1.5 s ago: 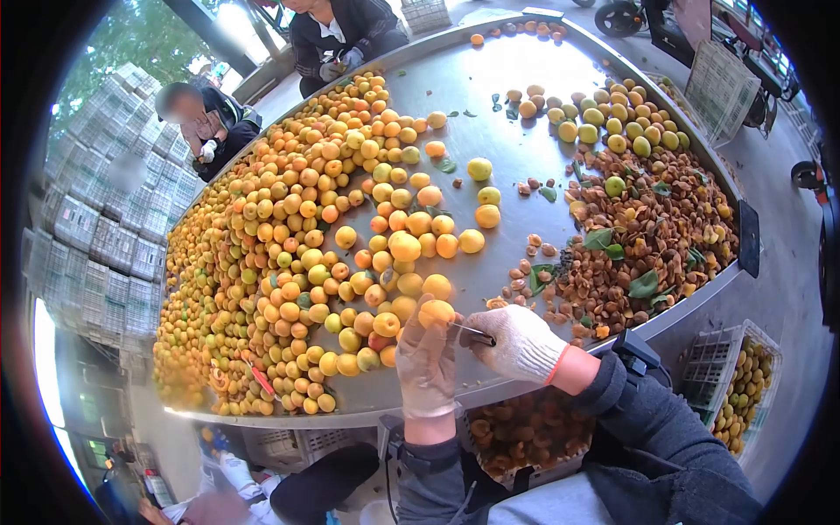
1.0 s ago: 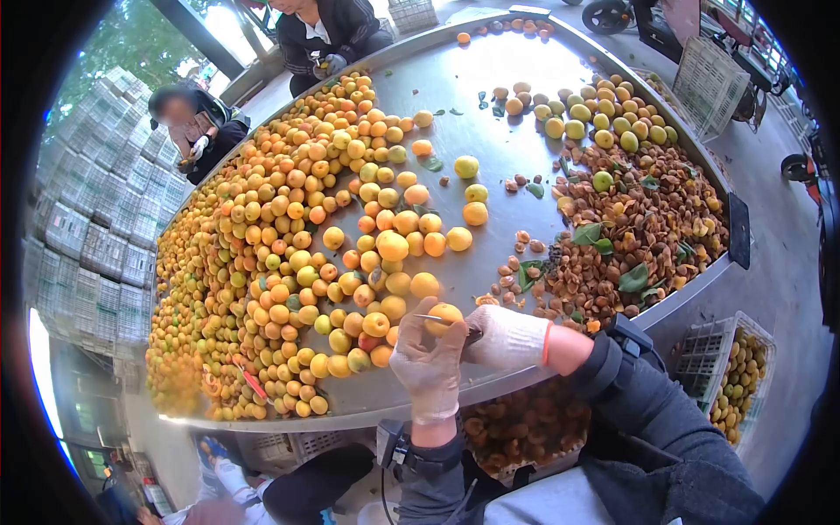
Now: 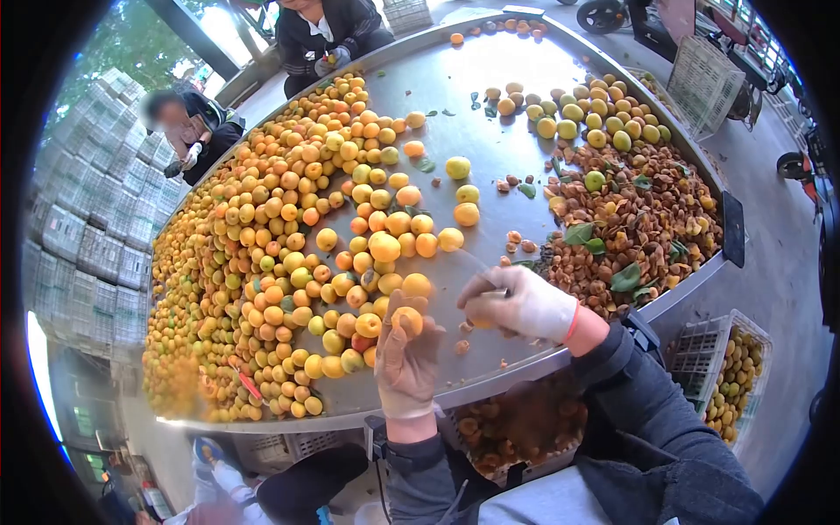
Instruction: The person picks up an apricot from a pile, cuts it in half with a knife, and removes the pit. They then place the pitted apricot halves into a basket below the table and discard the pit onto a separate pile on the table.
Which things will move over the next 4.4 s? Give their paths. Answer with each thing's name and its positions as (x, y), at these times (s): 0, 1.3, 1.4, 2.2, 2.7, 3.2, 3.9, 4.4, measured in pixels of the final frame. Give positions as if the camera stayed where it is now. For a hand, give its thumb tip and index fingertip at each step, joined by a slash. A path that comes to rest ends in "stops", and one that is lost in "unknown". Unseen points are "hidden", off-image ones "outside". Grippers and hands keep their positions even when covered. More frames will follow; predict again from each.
curved knife with red handle: (493, 286) (469, 306) (460, 326) (488, 309) (474, 320) (513, 257) (576, 266) (576, 250)
orange apricot: (407, 322) (435, 313) hidden hidden hidden (469, 348) (498, 341) (543, 413)
left hand: (397, 332)/(404, 296) (423, 317)/(417, 297) (429, 319)/(426, 299) (467, 318)/(472, 303) (457, 314)/(461, 307) (445, 333)/(453, 320) (503, 339)/(481, 320) (511, 395)/(514, 366)
right hand: (479, 296)/(468, 297) (461, 308)/(447, 290) (460, 332)/(444, 314) (481, 327)/(469, 314) (482, 342)/(464, 316) (492, 281)/(495, 256) (564, 217)/(560, 229) (560, 248)/(552, 251)

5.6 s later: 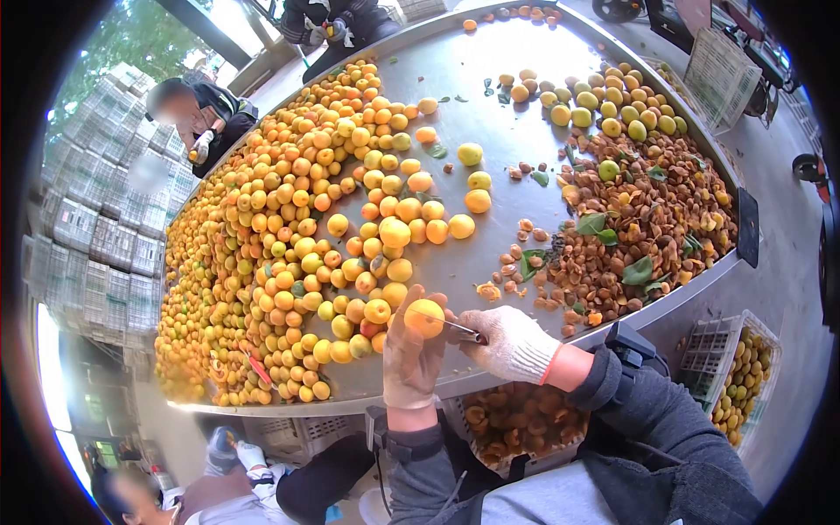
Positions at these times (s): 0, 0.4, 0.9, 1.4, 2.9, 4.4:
curved knife with red handle: (469, 333) (468, 332) (476, 331) (471, 329) (555, 248) (483, 281)
yellow-orange apricot: (424, 318) (439, 321) (445, 320) (437, 321) (460, 335) (439, 322)
left hand: (409, 330)/(417, 288) (447, 329)/(434, 291) (473, 331)/(437, 297) (464, 334)/(423, 299) (434, 306)/(466, 299) (415, 304)/(430, 288)
right hand: (466, 340)/(456, 330) (464, 344)/(458, 332) (469, 339)/(455, 323) (465, 339)/(446, 321) (511, 256)/(506, 238) (474, 289)/(476, 273)

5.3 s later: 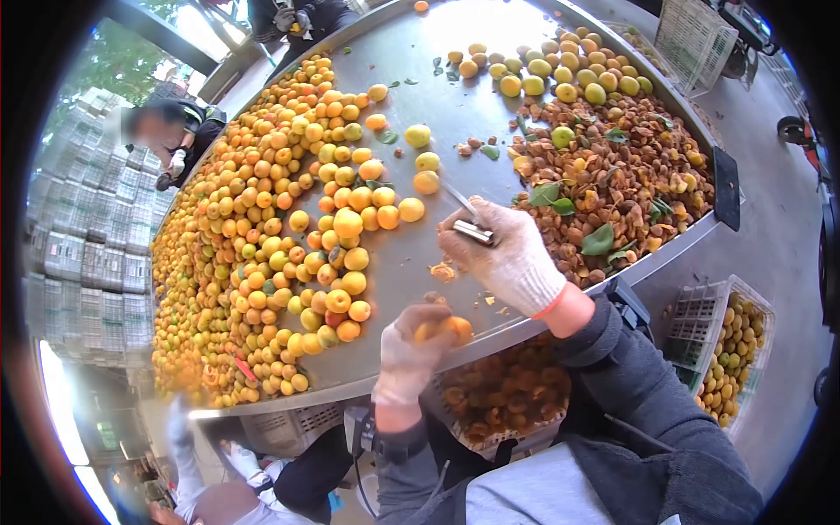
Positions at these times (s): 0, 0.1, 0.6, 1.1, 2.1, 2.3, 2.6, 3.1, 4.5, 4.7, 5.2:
curved knife with red handle: (474, 226) (482, 220) (465, 232) (416, 290) (415, 316) (416, 312) (423, 306) (423, 308) (442, 253) (454, 317) (479, 235)
yellow-orange apricot: (440, 331) (457, 374) hidden hidden hidden hidden hidden hidden hidden hidden hidden
yellow apricot: (337, 301) (337, 301) (342, 302) (387, 296) (375, 304) (376, 303) (382, 302) (384, 305) (390, 307) (386, 309) (432, 314)
small orange apricot: (360, 311) (360, 311) (365, 310) (401, 345) stops
left hand: (457, 332)/(448, 315) (471, 376)/(466, 352) (354, 301)/(334, 293) (366, 306)/(365, 279) (385, 313)/(366, 287) (398, 314)/(363, 281) (410, 308)/(366, 280) (413, 311)/(370, 285) (381, 302)/(386, 283) (359, 297)/(385, 280) (407, 294)/(437, 289)
right hand: (447, 241)/(450, 235) (450, 236)/(453, 229) (435, 251)/(439, 249) (397, 315)/(399, 270) (410, 320)/(401, 306) (412, 320)/(398, 304) (416, 317)/(405, 303) (416, 320)/(406, 305) (419, 283)/(410, 269) (451, 346)/(443, 340) (432, 238)/(422, 225)

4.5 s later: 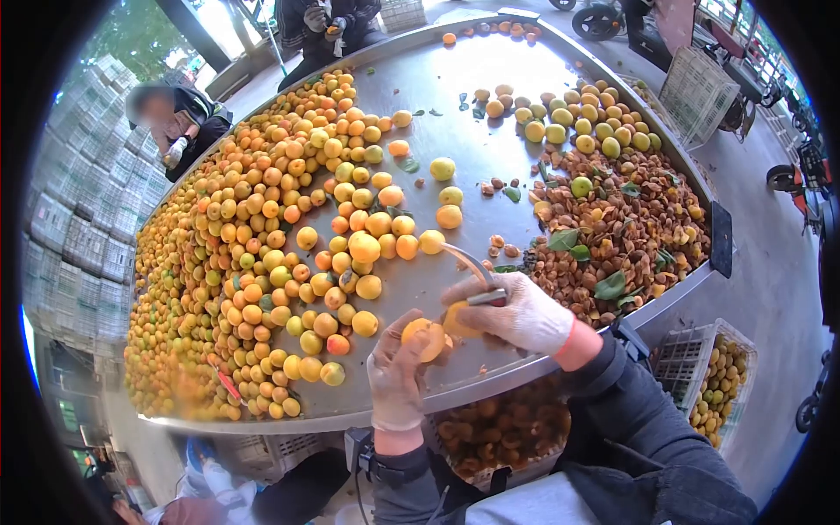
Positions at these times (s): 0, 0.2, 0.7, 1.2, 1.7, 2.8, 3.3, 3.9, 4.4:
curved knife with red handle: (487, 289) (491, 352) (532, 275) (486, 257) (443, 325) (453, 334) (443, 340) (442, 344) (459, 308)
yellow apricot: (423, 339) (416, 341) (463, 349) (458, 362) (425, 327) hidden hidden hidden hidden
small orange apricot: (432, 378) (432, 378) (432, 378) hidden hidden (408, 322) (413, 327) (417, 335) (438, 325)
left hand: (417, 333)/(417, 314) (392, 326)/(413, 310) (441, 327)/(466, 324) (436, 328)/(447, 315) (399, 314)/(412, 300) (406, 332)/(392, 305) (422, 333)/(397, 305) (434, 345)/(404, 313) (444, 337)/(431, 307)
right hand: (463, 316)/(450, 302) (489, 380)/(476, 375) (485, 273)/(478, 259) (463, 255)/(459, 248) (438, 335)/(434, 317) (448, 346)/(438, 333) (441, 348)/(428, 334) (440, 355)/(432, 353) (445, 330)/(441, 302)

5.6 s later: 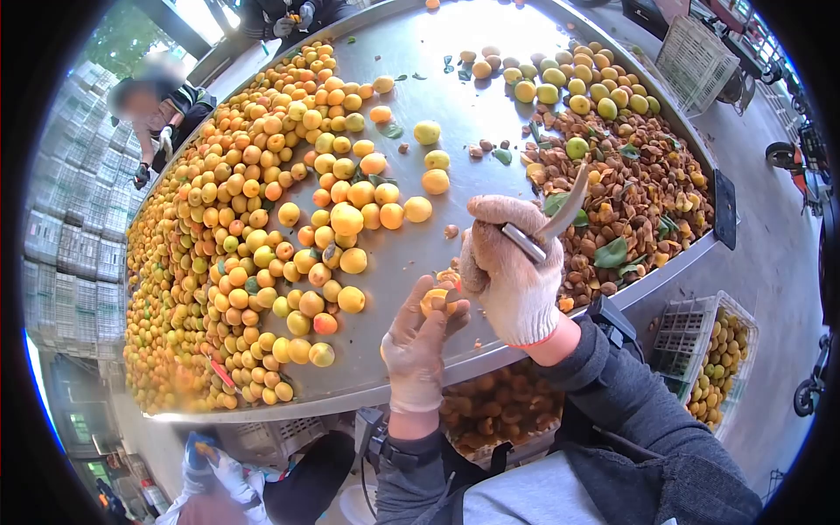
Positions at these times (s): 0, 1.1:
curved knife with red handle: (532, 240) (438, 275)
small orange apricot: (434, 302) (398, 301)
left hand: (442, 310)/(428, 279) (387, 301)/(388, 282)
right hand: (477, 233)/(471, 212) (422, 289)/(404, 275)

